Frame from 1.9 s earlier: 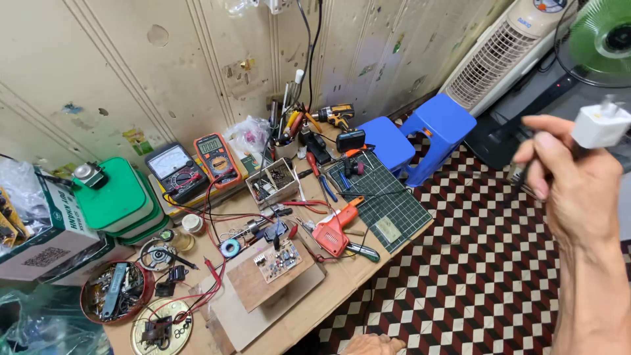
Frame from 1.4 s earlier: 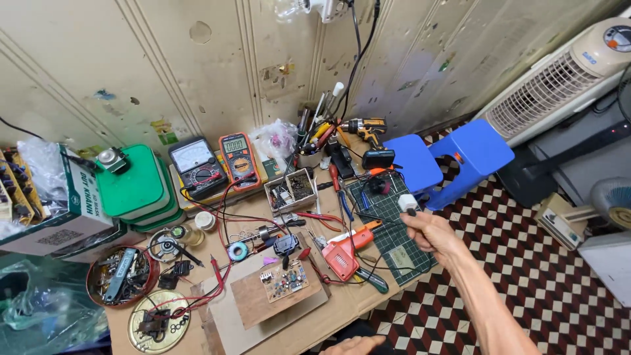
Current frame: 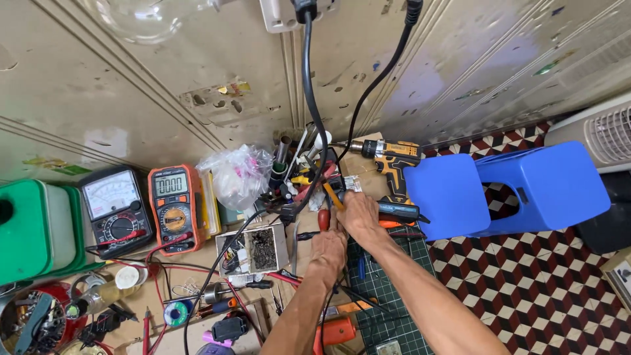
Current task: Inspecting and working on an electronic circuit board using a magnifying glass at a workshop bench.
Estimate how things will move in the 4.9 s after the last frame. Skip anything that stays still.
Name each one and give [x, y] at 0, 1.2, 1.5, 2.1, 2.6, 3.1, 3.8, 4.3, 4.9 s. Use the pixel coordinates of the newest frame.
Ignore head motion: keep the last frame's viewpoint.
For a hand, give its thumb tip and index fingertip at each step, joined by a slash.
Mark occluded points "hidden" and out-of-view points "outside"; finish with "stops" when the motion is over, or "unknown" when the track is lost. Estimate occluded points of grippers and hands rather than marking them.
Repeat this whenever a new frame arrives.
white USB charger with black cable: hidden [332, 260] [333, 256] [356, 231] [350, 218] [346, 220] [342, 222] [343, 209] [345, 205]
left hand: [336, 243]/[339, 216] [348, 255]/[340, 253] [337, 259]/[325, 238] [339, 334]/[329, 300] outside/[318, 346] outside/[341, 340] outside/[345, 337] outside/[354, 339] outside/[347, 349]
right hand: [335, 207]/[348, 205] [356, 283]/[350, 254] [349, 268]/[340, 251] [362, 236]/[365, 219] [354, 209]/[359, 215] [350, 207]/[362, 216] [343, 219]/[351, 210] [341, 218]/[346, 208] [340, 213]/[347, 205]

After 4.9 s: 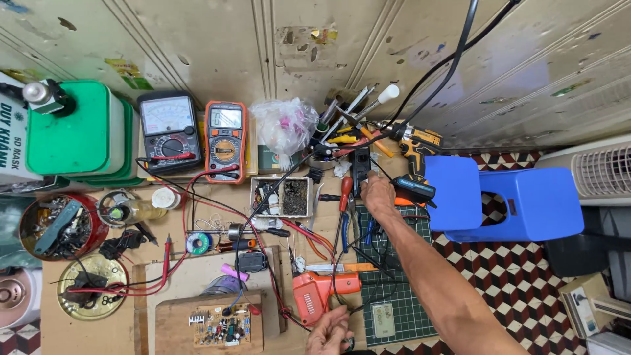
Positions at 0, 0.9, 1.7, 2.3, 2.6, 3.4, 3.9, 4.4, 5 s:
small circuit board: [221, 327] [221, 327] [221, 327] [221, 327] [221, 327] [221, 327] [221, 327] [198, 321] [200, 324]
black power plug with cord: outside outside [399, 10] [391, 179] hidden hidden hidden hidden hidden
red alligator clip: [254, 310] [254, 310] [254, 310] [254, 310] [254, 310] [254, 310] [235, 313] [239, 310] [244, 312]
left hand: [341, 324]/[342, 310] [370, 201]/[378, 169] outside [264, 263]/[207, 191] [163, 308]/[142, 280] [193, 329]/[174, 308] [232, 335]/[162, 313] [232, 329]/[169, 310] [232, 328]/[175, 311]
right hand: [362, 184]/[369, 178] [478, 47]/[480, 42] [421, 17]/[432, 44] [388, 189]/[388, 179] [422, 235]/[417, 227] [415, 259]/[405, 268] [244, 308]/[256, 286] [243, 311]/[244, 297] [245, 314]/[251, 306]

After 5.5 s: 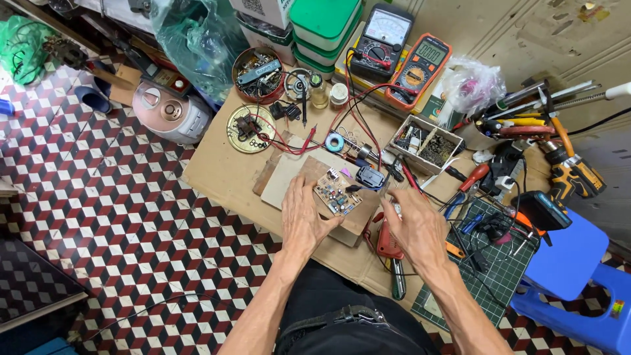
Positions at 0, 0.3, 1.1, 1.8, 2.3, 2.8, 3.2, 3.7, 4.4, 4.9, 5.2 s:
small circuit board: [337, 192] [338, 194] [338, 193] [338, 195] [356, 187] [374, 176] [377, 169] [372, 169] [372, 174] [367, 179] [332, 180]
left hand: [341, 220]/[312, 180] [342, 220]/[312, 180] [340, 220]/[312, 181] [338, 221]/[310, 181] [350, 217]/[324, 158] [350, 201]/[342, 133] [345, 197]/[341, 134] [343, 194]/[338, 145] [345, 204]/[342, 164] [337, 184]/[337, 138] [320, 164]/[346, 153]
right hand: [383, 208]/[397, 202] [353, 189]/[365, 191] [360, 196]/[360, 186] [392, 221]/[396, 208] [391, 203]/[383, 195] [397, 204]/[397, 193] [399, 198]/[399, 186] [392, 197]/[393, 187] [393, 204]/[393, 193] [395, 205]/[391, 196] [357, 200]/[348, 195]

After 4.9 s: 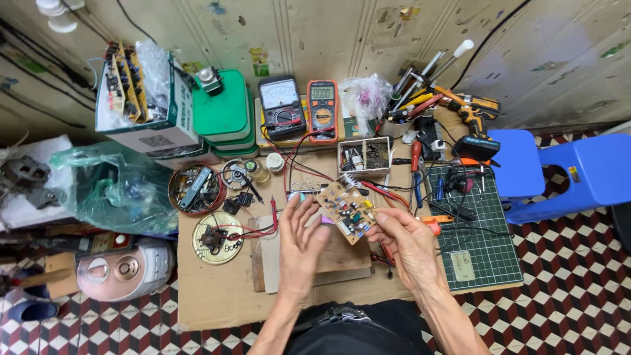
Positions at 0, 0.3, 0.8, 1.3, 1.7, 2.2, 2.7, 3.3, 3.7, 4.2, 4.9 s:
small circuit board: [346, 208] [322, 227] [317, 221] [325, 222] [326, 223] [325, 223] [323, 229] [322, 228] [326, 225] [325, 230] [287, 234]
left hand: [333, 233]/[307, 197] [309, 227]/[320, 202] [309, 225]/[308, 205] [302, 220]/[317, 214] [305, 221]/[322, 215] [307, 222]/[323, 216] [308, 227]/[332, 212] [312, 233]/[325, 206] [320, 233]/[315, 201] [314, 247]/[320, 200] [265, 279]/[259, 289]
right hand: [384, 216]/[375, 211] [353, 232]/[343, 232] [355, 237]/[350, 222] [336, 249]/[338, 222] [337, 248]/[339, 221] [337, 249]/[339, 222] [340, 253]/[337, 230] [346, 253]/[341, 232] [344, 258]/[341, 235] [342, 263]/[338, 245] [537, 276]/[528, 294]

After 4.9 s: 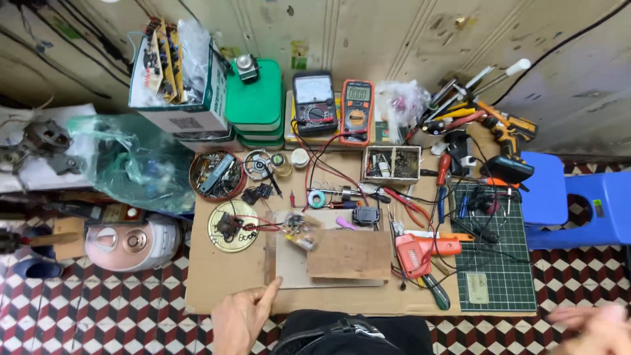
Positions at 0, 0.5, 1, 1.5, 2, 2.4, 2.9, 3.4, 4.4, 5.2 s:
small circuit board: [299, 232] [250, 245] [255, 240] [259, 240] [251, 245] [272, 251] [346, 218] [349, 253] [365, 254] [386, 257]
wooden block: [349, 254] [309, 261] [282, 244] [266, 242] [289, 263] [328, 283] [392, 292] stops
left hand: [273, 276]/[265, 284] [265, 268]/[270, 289] [253, 245]/[235, 241] [252, 246]/[244, 241] [246, 245]/[248, 236] [266, 243]/[290, 218] [326, 231]/[322, 218] [336, 263]/[332, 250] [360, 286]/[338, 246] [354, 258]/[351, 226]
right hand: [559, 310]/[545, 325] [377, 254]/[384, 277] [354, 251]/[364, 273] [348, 253]/[350, 235] [354, 260]/[352, 244] [368, 279]/[368, 253] [411, 256]/[403, 244] [400, 270]/[392, 263] [407, 263]/[404, 247] [417, 280]/[420, 269]

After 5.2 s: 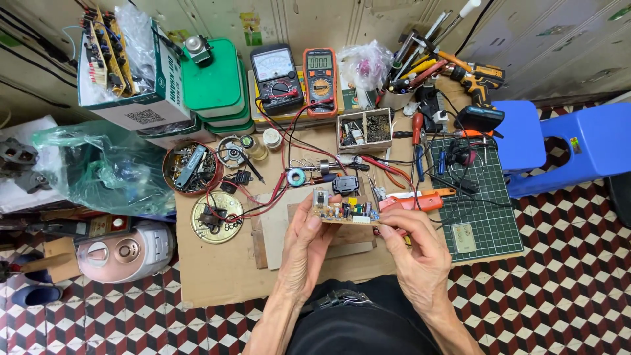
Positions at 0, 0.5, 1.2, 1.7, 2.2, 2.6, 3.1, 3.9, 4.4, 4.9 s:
small circuit board: [346, 210] [335, 211] [334, 212] [333, 212] [329, 208] [317, 209] [243, 264] [227, 205] [257, 202] [276, 215]
wooden block: [338, 228] [338, 228] [338, 228] [338, 228] [338, 228] [338, 228] [338, 228] [338, 228] [319, 201] [340, 209]
left hand: [319, 217]/[320, 190] [302, 218]/[315, 188] [294, 213]/[316, 197] [294, 212]/[317, 194] [323, 220]/[311, 194] [315, 216]/[306, 197] [239, 270]/[236, 261] [225, 208]/[228, 199] [254, 205]/[254, 196] [275, 218]/[267, 208]
right hand: [383, 230]/[384, 219] [372, 237]/[373, 227] [362, 239]/[365, 226] [362, 239]/[364, 227] [355, 233]/[359, 226] [363, 231]/[362, 218] [316, 174]/[307, 177] [383, 132]/[372, 145] [319, 227]/[328, 198] [321, 233]/[328, 214]

